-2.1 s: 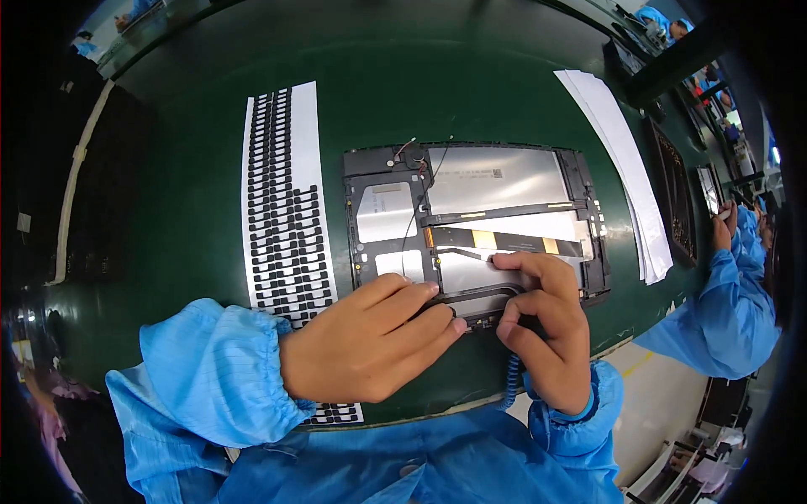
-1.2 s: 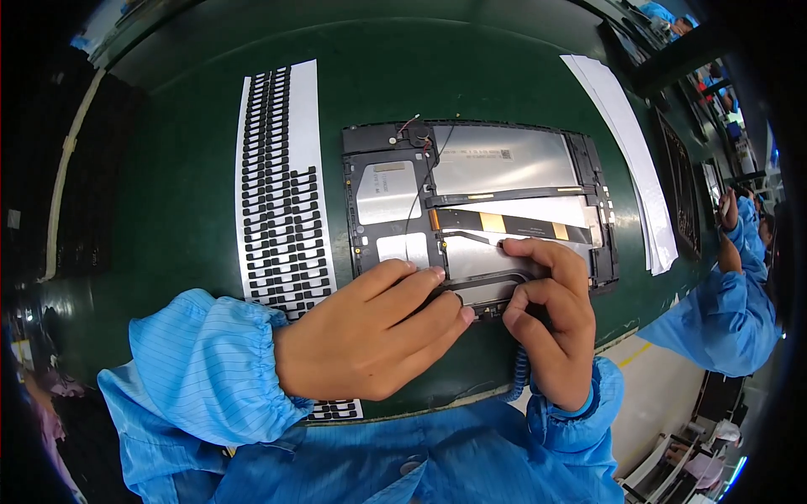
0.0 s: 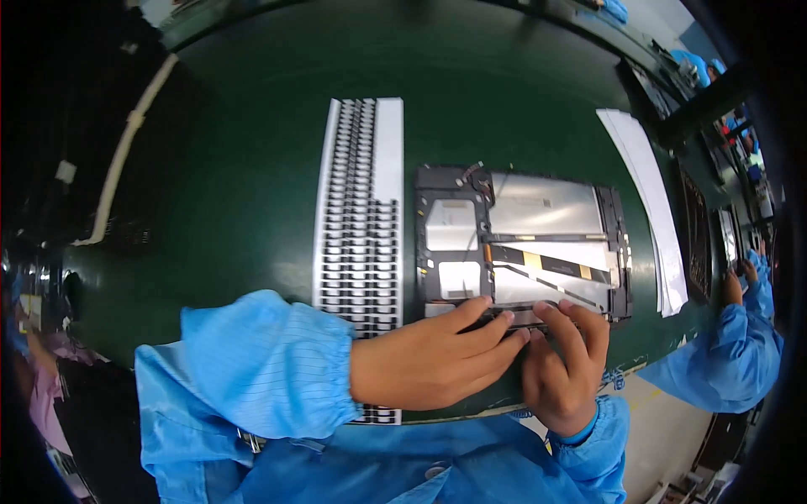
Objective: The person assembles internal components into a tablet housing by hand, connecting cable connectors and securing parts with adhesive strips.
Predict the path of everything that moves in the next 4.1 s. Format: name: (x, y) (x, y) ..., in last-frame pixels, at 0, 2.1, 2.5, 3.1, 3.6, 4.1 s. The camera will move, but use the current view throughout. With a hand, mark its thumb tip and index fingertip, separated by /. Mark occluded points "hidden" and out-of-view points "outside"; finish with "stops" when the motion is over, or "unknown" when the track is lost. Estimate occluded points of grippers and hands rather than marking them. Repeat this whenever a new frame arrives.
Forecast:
open black tablet housing: (523, 246) (487, 256) (479, 263) stops
right hand: (538, 351)/(544, 336) (617, 335)/(622, 331) (601, 338)/(606, 338) (599, 339)/(606, 336) (602, 344)/(609, 341) (597, 345)/(603, 333)

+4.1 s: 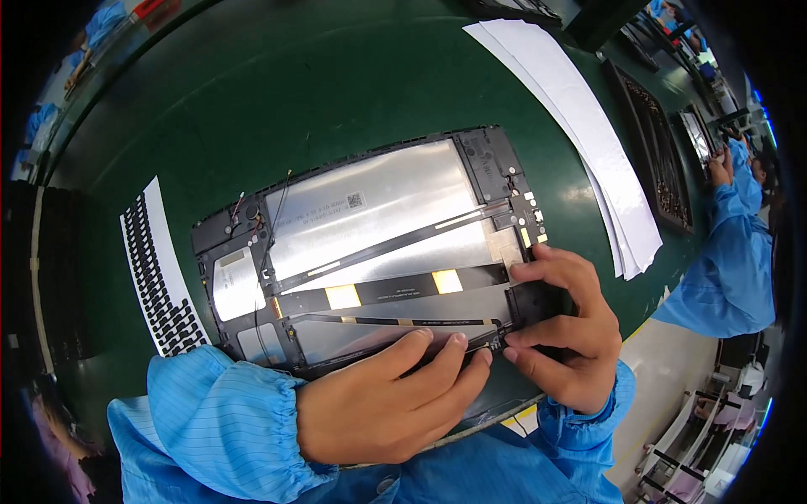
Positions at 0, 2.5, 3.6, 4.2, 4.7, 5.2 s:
open black tablet housing: (369, 262) (102, 375) stops

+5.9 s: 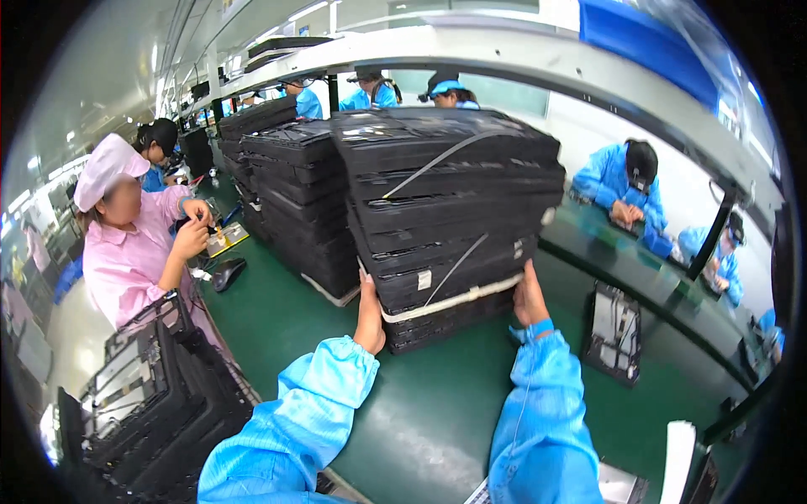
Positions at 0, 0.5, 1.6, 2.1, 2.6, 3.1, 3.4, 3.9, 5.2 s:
open black tablet housing: (619, 486) (619, 486) (619, 486) (619, 486) (619, 486) (619, 486) (619, 486) (588, 498) (591, 495)
banded stack of black tablet housings: (448, 227) (490, 210) (470, 197) (455, 190) (446, 183) stops
open black tablet housing: (614, 331) (614, 331) (614, 331) (614, 331) (614, 331) (614, 331) (614, 331) (614, 331) (526, 278)
white sheet of black adhesive strips: (479, 494) (479, 494) (479, 494) (479, 494) (479, 494) (479, 494) (519, 461) stops
left hand: (358, 277)/(370, 267) (412, 231)/(426, 226) (400, 211)/(402, 210) (405, 201)/(387, 193) (404, 197)/(376, 194) (480, 304)/(472, 264) (491, 481)/(526, 435) (500, 456)/(528, 412) (486, 283)/(476, 269)
right hand: (520, 260)/(500, 257) (555, 264)/(545, 261) (513, 255)/(534, 255) (505, 172)/(535, 158) (482, 167)/(514, 151) (608, 238)/(620, 197) (684, 487)/(699, 442) outside outside

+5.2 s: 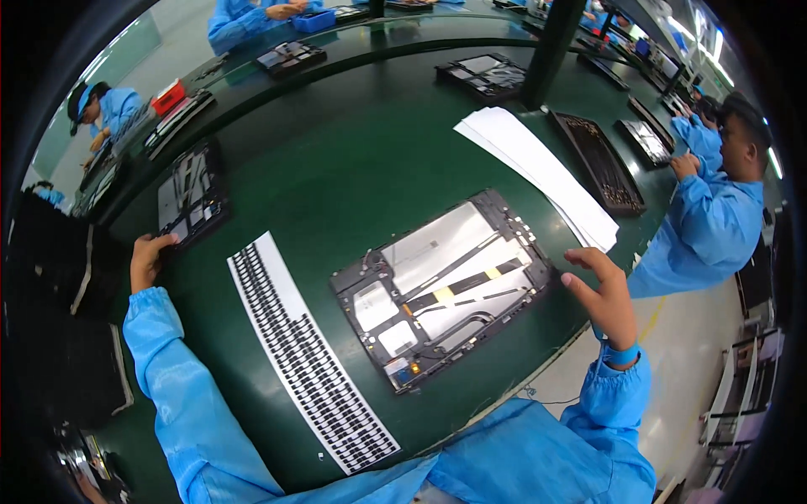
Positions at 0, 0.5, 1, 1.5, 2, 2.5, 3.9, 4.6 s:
open black tablet housing: (444, 287) (444, 287) (444, 287) (420, 287) (296, 326) (154, 384) (162, 372) (162, 372)
open black tablet housing: (192, 192) (181, 173) (494, 261) (524, 232) (525, 193) (485, 251) (409, 283) (402, 276)
left hand: (172, 238)/(163, 236) (152, 206)/(149, 196) (411, 345)/(384, 262) (411, 352)/(357, 326) (291, 419)/(264, 377) (178, 415)/(169, 404) (389, 379)/(325, 327) (326, 356)/(297, 309)
right hand: (563, 282)/(569, 259) (550, 259)/(549, 241) (569, 256)/(553, 251) (581, 231)/(572, 219) (576, 229)/(562, 215) (537, 257)/(529, 234) (520, 304)/(515, 229) (315, 322)/(320, 322)

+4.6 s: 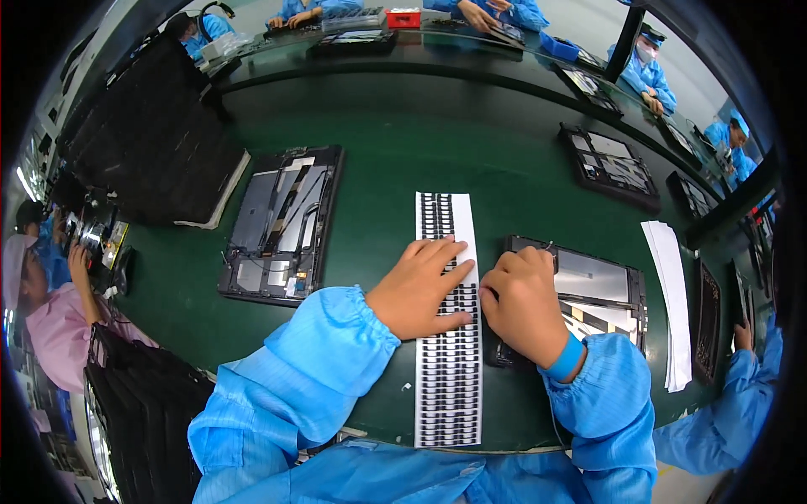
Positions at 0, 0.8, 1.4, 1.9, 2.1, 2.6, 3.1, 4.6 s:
open black tablet housing: (583, 300) (583, 300) (568, 310) stops
white sheet of black adhesive strips: (448, 321) (455, 330) (458, 308) stops
left hand: (464, 319)/(472, 266) (470, 320)/(484, 270) (512, 383)/(537, 372) (514, 384)/(538, 374) (521, 395)/(542, 386) (522, 394)/(542, 385) (512, 378)/(548, 362) (552, 397)/(576, 382)
right hand: (488, 286)/(491, 289) (611, 348)/(611, 346) (573, 380)/(577, 378) (572, 381)/(576, 379) (570, 380)/(574, 376) (572, 386)/(575, 374) (580, 385)/(578, 373) (617, 382)/(618, 380)

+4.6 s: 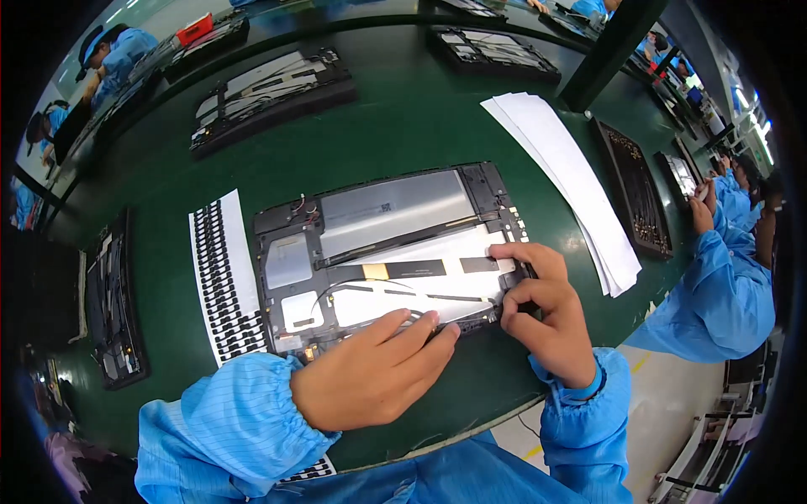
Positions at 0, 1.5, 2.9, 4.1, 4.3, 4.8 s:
open black tablet housing: (391, 258) (394, 264) (390, 264) (134, 299) stops
open black tablet housing: (271, 98) (271, 98) (271, 98) (271, 98) (271, 98) (133, 162)
left hand: (416, 378)/(441, 349) (447, 380)/(463, 357) (442, 383)/(460, 360) (156, 362)/(123, 384) (146, 377)/(106, 391) (116, 203)/(105, 203)
right hand: (513, 324)/(514, 322) (513, 328)/(512, 319) (503, 322)/(518, 311) (126, 201)/(124, 198) (127, 185)/(129, 183) (175, 148)/(190, 142)

